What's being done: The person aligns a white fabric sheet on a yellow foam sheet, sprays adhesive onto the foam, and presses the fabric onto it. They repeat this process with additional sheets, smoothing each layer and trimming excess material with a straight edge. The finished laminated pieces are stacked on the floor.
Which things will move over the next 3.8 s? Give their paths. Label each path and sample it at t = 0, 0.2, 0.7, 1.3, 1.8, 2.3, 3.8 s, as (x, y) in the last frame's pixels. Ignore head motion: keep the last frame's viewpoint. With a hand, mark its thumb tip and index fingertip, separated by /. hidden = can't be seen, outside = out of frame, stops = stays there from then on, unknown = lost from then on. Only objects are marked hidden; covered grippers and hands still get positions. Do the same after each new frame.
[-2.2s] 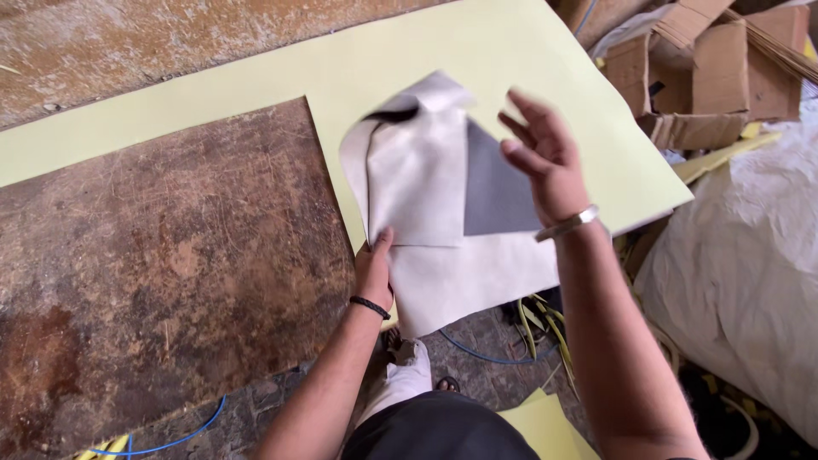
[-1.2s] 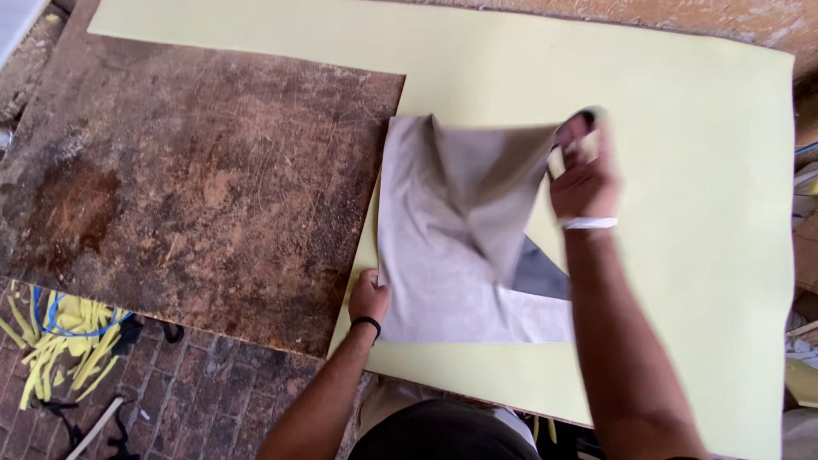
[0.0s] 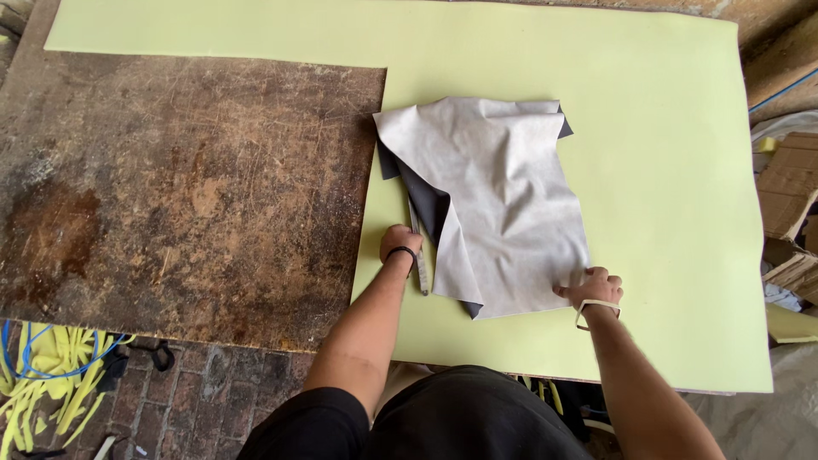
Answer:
white fabric sheet with dark backing: (496, 207) (495, 204) (504, 212) (472, 167) (525, 123) (474, 201) (464, 224)
long metal cutting blade: (418, 249) (375, 207) (267, 241) stops
left hand: (419, 239)/(414, 238) (362, 239)/(361, 235) (321, 245)/(297, 237) (396, 146)/(402, 156) (243, 127)/(271, 82) (366, 285)/(358, 298) (355, 302)/(347, 309)
right hand: (554, 292)/(592, 275) (552, 288)/(597, 269) (572, 279)/(570, 274) (597, 182)/(583, 177) (760, 125)/(749, 103) (563, 292)/(564, 298) (574, 308)/(559, 309)

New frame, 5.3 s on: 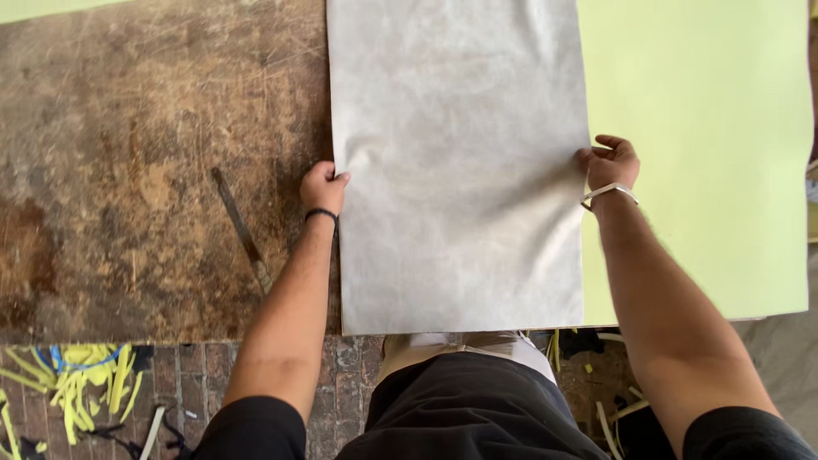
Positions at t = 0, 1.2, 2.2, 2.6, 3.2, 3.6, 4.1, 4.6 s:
white fabric sheet with dark backing: (460, 160) (437, 179) (402, 136) (398, 81) (388, 50) (412, 59) (439, 79) (436, 66)
left hand: (347, 175)/(338, 170) (417, 279)/(402, 241) (374, 150)/(358, 105) (376, 141)/(358, 98) (380, 118)/(357, 73) outside stops
right hand: (584, 152)/(598, 139) (547, 283)/(565, 268) (386, 72)/(382, 46) outside outside outside outside (457, 23)/outside

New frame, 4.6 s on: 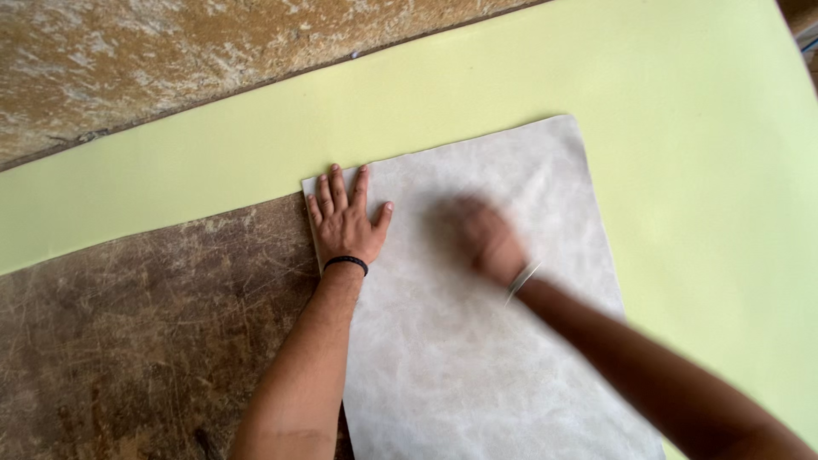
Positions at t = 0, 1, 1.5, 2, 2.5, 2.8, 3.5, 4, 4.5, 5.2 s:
white fabric sheet with dark backing: (479, 307) (458, 350) (473, 287) stops
long metal cutting blade: (207, 446) (207, 446) (207, 446) outside (303, 371) (420, 229) (401, 140) (400, 142) (480, 126) (643, 99)
left hand: (389, 201)/(360, 164) (417, 262)/(390, 220) outside outside outside/(305, 457) (415, 363)/(423, 346) (363, 196)/(316, 168) (359, 196)/(314, 169) (359, 200)/(313, 172) (347, 207)/(305, 175)
right hand: (475, 222)/(442, 199) outside/(619, 431) outside outside outside (433, 366)/(425, 339) (459, 122)/(454, 120) (460, 119)/(450, 120) (555, 104)/(543, 104) (751, 85)/(731, 78)

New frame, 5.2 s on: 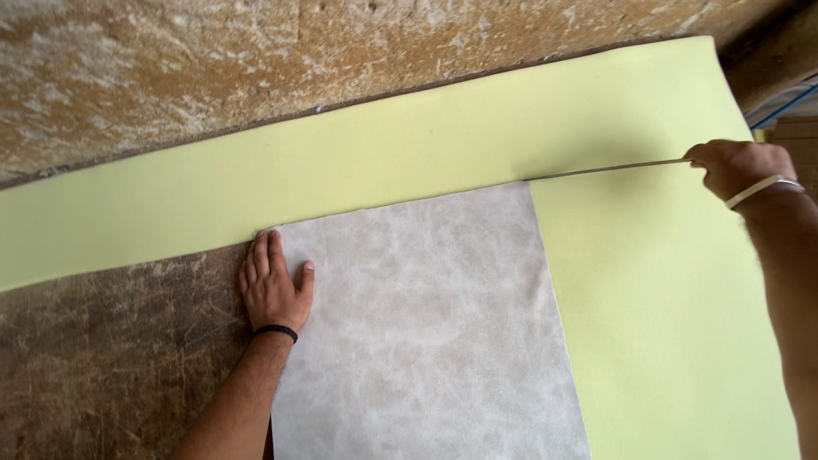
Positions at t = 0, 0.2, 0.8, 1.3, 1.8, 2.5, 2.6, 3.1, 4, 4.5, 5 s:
white fabric sheet with dark backing: (422, 339) (422, 339) (422, 339) (422, 339) (422, 339) (422, 339) (422, 339) (422, 415) outside outside outside
long metal cutting blade: (613, 169) (649, 162) (555, 254) (554, 259) (569, 360) (592, 439) outside outside outside outside outside
left hand: (309, 263)/(271, 230) (310, 264)/(272, 231) (311, 259)/(271, 226) (310, 258)/(270, 225) (310, 255)/(271, 222) outside outside outside outside outside outside
right hand: (712, 166)/(693, 157) (716, 186)/(709, 188) (560, 318)/(567, 286) (561, 319)/(564, 288) (579, 425)/(582, 393) outside/(594, 449) outside outside outside outside outside

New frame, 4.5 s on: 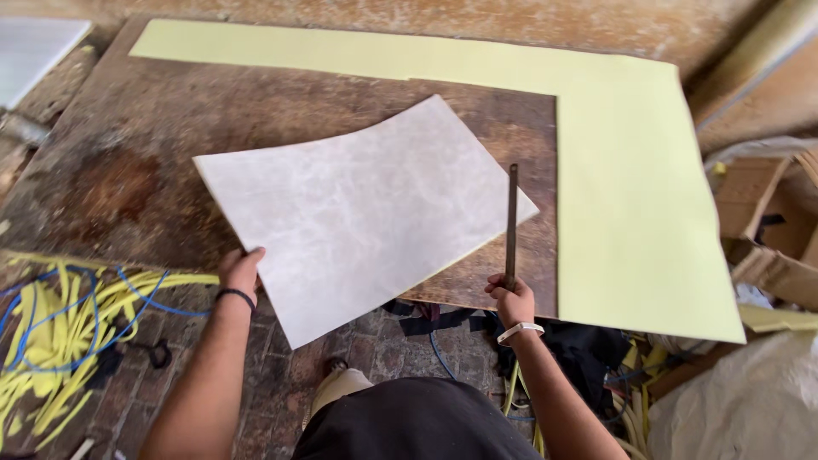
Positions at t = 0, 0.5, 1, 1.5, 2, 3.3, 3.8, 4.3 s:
white fabric sheet with dark backing: (364, 211) (350, 211) (322, 209) (321, 213) (365, 198) (407, 187) stops
long metal cutting blade: (513, 227) (388, 178) (354, 177) (362, 179) hidden hidden hidden hidden
metal spray gun: (23, 130) (23, 130) (23, 130) (23, 130) (23, 130) (23, 130) (32, 102) outside
left hand: (265, 248)/(265, 244) (180, 194)/(173, 184) (138, 189)/(140, 180) (159, 226)/(158, 220) (322, 226)/(326, 215) (77, 149)/(51, 152) (81, 121)/(49, 115) outside
right hand: (495, 292)/(493, 281) (387, 238)/(390, 223) (344, 227)/(365, 207) (335, 250)/(348, 214) (346, 244)/(348, 221) (157, 198)/(177, 150) stops

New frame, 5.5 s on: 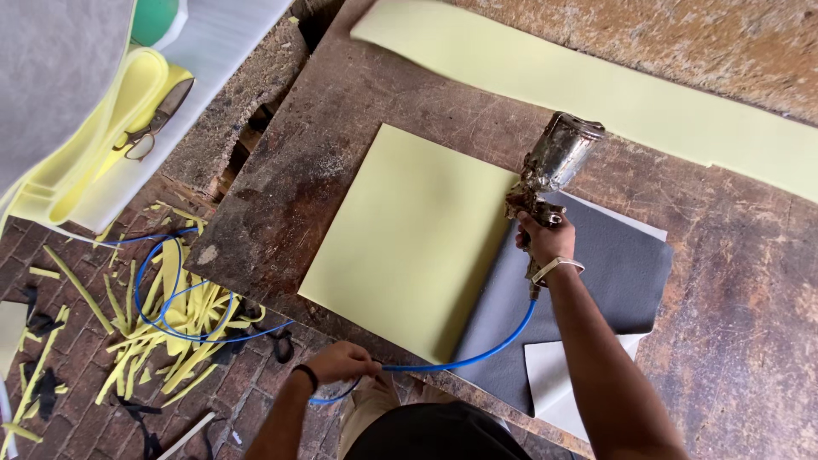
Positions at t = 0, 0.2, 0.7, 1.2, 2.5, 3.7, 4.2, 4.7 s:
metal spray gun: (547, 179) (559, 171) (467, 137) (371, 219) (490, 207) (463, 255) (494, 171) (512, 176)
blue air hose: (409, 368) (385, 347) (339, 329) (315, 355) (393, 354) (398, 367) (382, 352) (373, 351)
left hand: (378, 368)/(369, 378) (355, 353)/(347, 360) (307, 336)/(302, 335) (302, 353)/(294, 349) (376, 349)/(362, 336) (389, 364)/(376, 339) (362, 352)/(347, 339) (352, 351)/(338, 339)
right hand: (521, 213)/(525, 213) (526, 204)/(532, 209) (447, 176)/(454, 176) (384, 263)/(387, 259) (480, 248)/(485, 246) (472, 305)/(475, 290) (481, 217)/(486, 208) (493, 218)/(508, 202)

